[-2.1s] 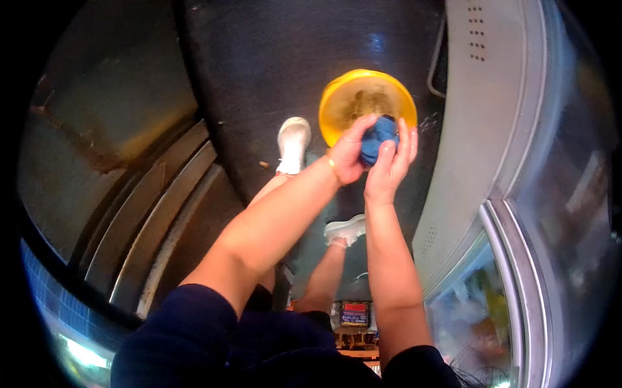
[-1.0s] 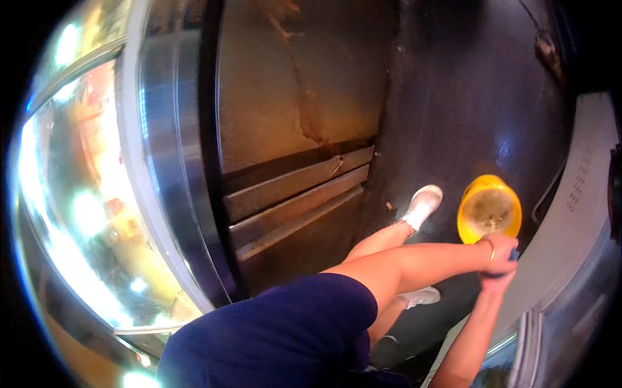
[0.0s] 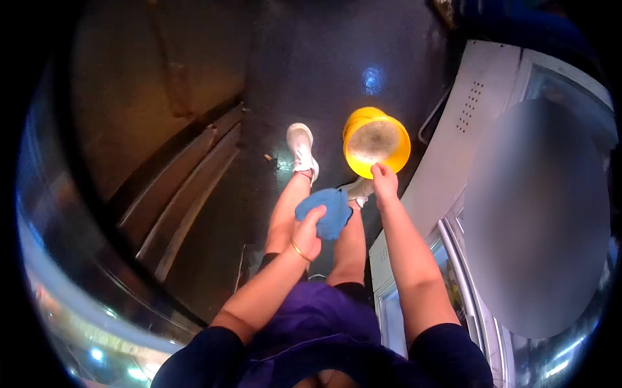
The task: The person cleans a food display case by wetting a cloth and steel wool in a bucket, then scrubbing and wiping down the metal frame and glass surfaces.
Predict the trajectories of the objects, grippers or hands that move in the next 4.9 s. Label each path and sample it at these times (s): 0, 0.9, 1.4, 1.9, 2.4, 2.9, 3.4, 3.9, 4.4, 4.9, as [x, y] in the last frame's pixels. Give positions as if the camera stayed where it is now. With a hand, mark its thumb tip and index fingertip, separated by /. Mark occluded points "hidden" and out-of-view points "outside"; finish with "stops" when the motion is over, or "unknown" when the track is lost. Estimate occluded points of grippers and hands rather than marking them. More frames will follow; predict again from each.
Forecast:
blue cloth: [326, 211] [336, 204] [356, 186] [355, 181] [356, 187] [345, 211] [360, 320] hidden [193, 375] outside
steel wool scrubber: hidden [380, 162] [380, 175] [388, 149] [409, 158] [428, 166] [441, 277] [438, 324] hidden hidden
left hand: [324, 210]/[327, 198] [341, 201]/[337, 196] [363, 184]/[362, 175] [361, 178]/[359, 170] [363, 184]/[362, 176] [351, 207]/[345, 198] [346, 327]/[376, 296] unknown
right hand: [371, 167]/[375, 165] [382, 161]/[389, 163] [377, 183]/[385, 177] [385, 156]/[382, 144] [386, 161]/[384, 152] [427, 171]/[425, 163] [442, 278]/[434, 260] [497, 308]/[447, 305] unknown

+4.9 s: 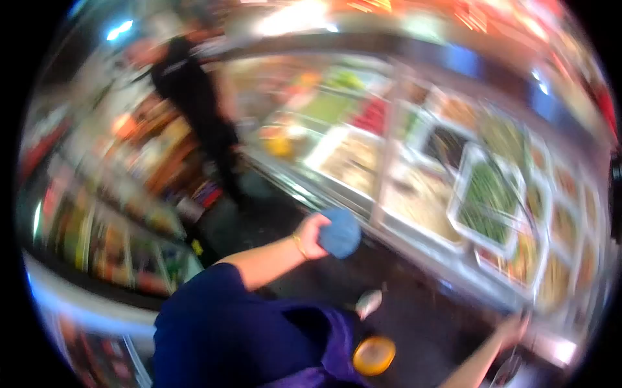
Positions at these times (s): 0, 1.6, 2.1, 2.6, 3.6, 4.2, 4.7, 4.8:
blue cloth: [338, 232] [520, 312] [498, 298] [585, 182] hidden [529, 69] [344, 25] [346, 26]
steel wool scrubber: hidden [548, 371] hidden hidden [562, 351] hidden [458, 36] [542, 77]
left hand: [329, 221]/[345, 216] [503, 323]/[505, 324] [517, 302]/[508, 292] [602, 208]/[603, 175] unknown
right hand: [521, 310]/[530, 309] [553, 370]/[554, 365] [553, 339]/[549, 337] [555, 345]/[548, 347] unknown

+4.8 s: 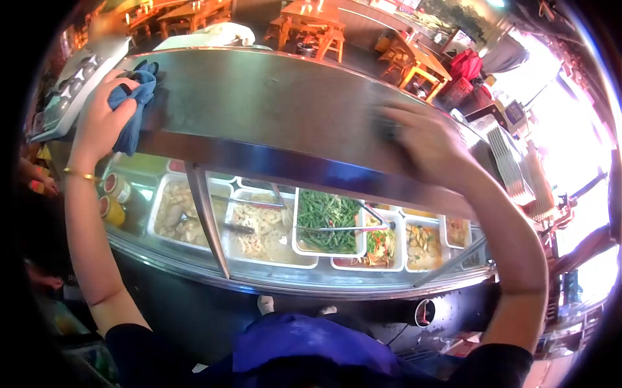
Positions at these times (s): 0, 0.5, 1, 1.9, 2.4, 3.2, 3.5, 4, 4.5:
blue cloth: [134, 104] [138, 99] [131, 106] [106, 249] [118, 265] [120, 254] [85, 222] [98, 227] [61, 123]
steel wool scrubber: [391, 127] [346, 141] [197, 114] [106, 89] [117, 85] [122, 95] [84, 121] [86, 116] [412, 162]
left hand: [129, 102]/[131, 93] [131, 97]/[133, 90] [131, 103]/[128, 92] [105, 231]/[112, 223] [110, 250]/[117, 255] [107, 235]/[127, 231] [68, 211]/[87, 193] [86, 205]/[94, 204] [78, 146]/[75, 134]
right hand: [403, 130]/[390, 114] [366, 165]/[364, 162] [202, 111]/[193, 100] [101, 94]/[106, 87] [115, 86]/[121, 77] [117, 99]/[126, 91] [87, 126]/[85, 112] [87, 126]/[93, 115] [429, 172]/[416, 147]

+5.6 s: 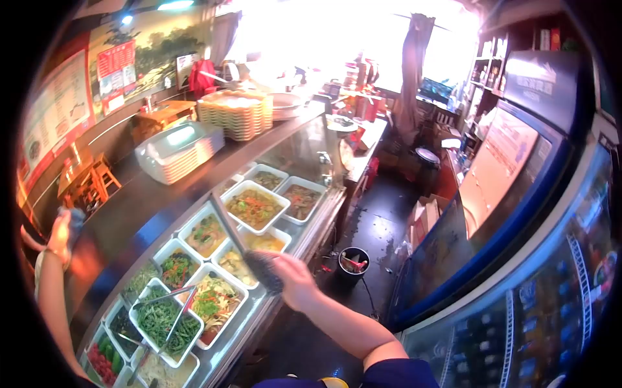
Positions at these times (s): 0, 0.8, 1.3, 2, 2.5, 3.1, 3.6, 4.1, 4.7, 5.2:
blue cloth: [73, 228] [134, 184] [141, 183] [114, 235] hidden hidden [87, 248] [75, 269] [69, 277] [72, 279]
steel wool scrubber: [264, 271] [417, 330] [409, 326] [377, 313] [327, 319] [321, 317] [133, 209] [126, 201] [88, 260] [128, 229]
left hand: [69, 212]/[78, 212] [131, 167]/[134, 169] [146, 192]/[147, 189] [118, 258]/[116, 227] unknown
right hand: [273, 262]/[257, 252] [429, 325]/[422, 319] [422, 322]/[414, 316] [388, 305]/[378, 302] [338, 309]/[324, 306] [333, 302]/[317, 300] [134, 208]/[133, 198] [121, 196]/[125, 197] [90, 256]/[87, 252] [133, 227]/[124, 218]

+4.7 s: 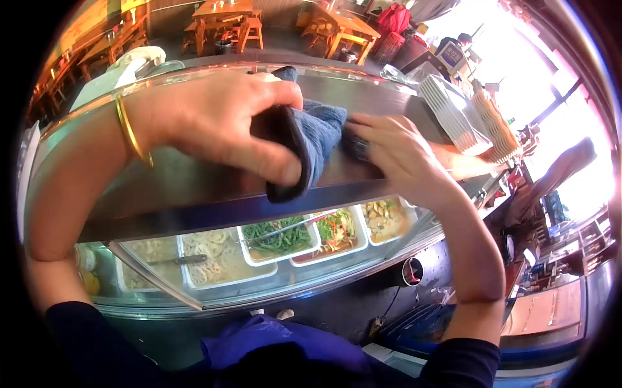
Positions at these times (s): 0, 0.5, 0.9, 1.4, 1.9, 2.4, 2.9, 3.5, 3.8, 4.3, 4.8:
blue cloth: [303, 138] [301, 141] [356, 128] [445, 146] [452, 170] [488, 181] [485, 186] [488, 185] [487, 183] [500, 177] [509, 160]
steel wool scrubber: [356, 144] [424, 159] [434, 162] [491, 193] [479, 170] [491, 202] [494, 177] [501, 172] [498, 168] [505, 170] [514, 197]
left hand: [271, 167]/[286, 113] [264, 162]/[287, 119] [367, 126]/[358, 97] [449, 156]/[439, 138] [442, 189]/[455, 162] [483, 180]/[489, 175] [483, 182]/[488, 179] [486, 183]/[489, 180] [485, 185]/[488, 181] [498, 184]/[500, 182] [510, 176]/[510, 173]
right hand: [377, 148]/[359, 132] [433, 165]/[427, 145] [441, 166]/[436, 154] [493, 198]/[495, 186] [480, 170]/[485, 163] [490, 202]/[495, 196] [490, 182]/[498, 178] [503, 170]/[504, 169] [495, 172]/[499, 170] [505, 170]/[507, 170] [513, 198]/[516, 196]

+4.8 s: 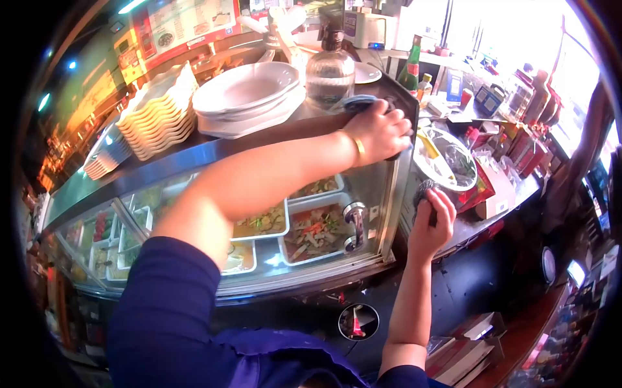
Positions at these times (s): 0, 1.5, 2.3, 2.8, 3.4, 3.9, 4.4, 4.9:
blue cloth: [367, 109] [362, 177] [164, 207] [232, 281] [313, 272] [345, 284] [246, 323] [251, 329]
steel wool scrubber: [425, 197] [438, 254] [288, 193] [275, 272] [387, 318] [385, 288] [344, 270] [335, 275]
left hand: [391, 145]/[399, 139] [345, 200]/[354, 194] [180, 216]/[165, 210] [233, 294]/[237, 283] [314, 278]/[320, 270] [336, 298]/[348, 289] [243, 332]/[241, 321] [249, 338]/[245, 329]
right hand: [427, 202]/[430, 193] [438, 251]/[442, 246] [291, 182]/[291, 172] [274, 266]/[274, 258] [393, 314]/[393, 308] [382, 288]/[387, 277] [347, 273]/[345, 261] [336, 279]/[334, 268]

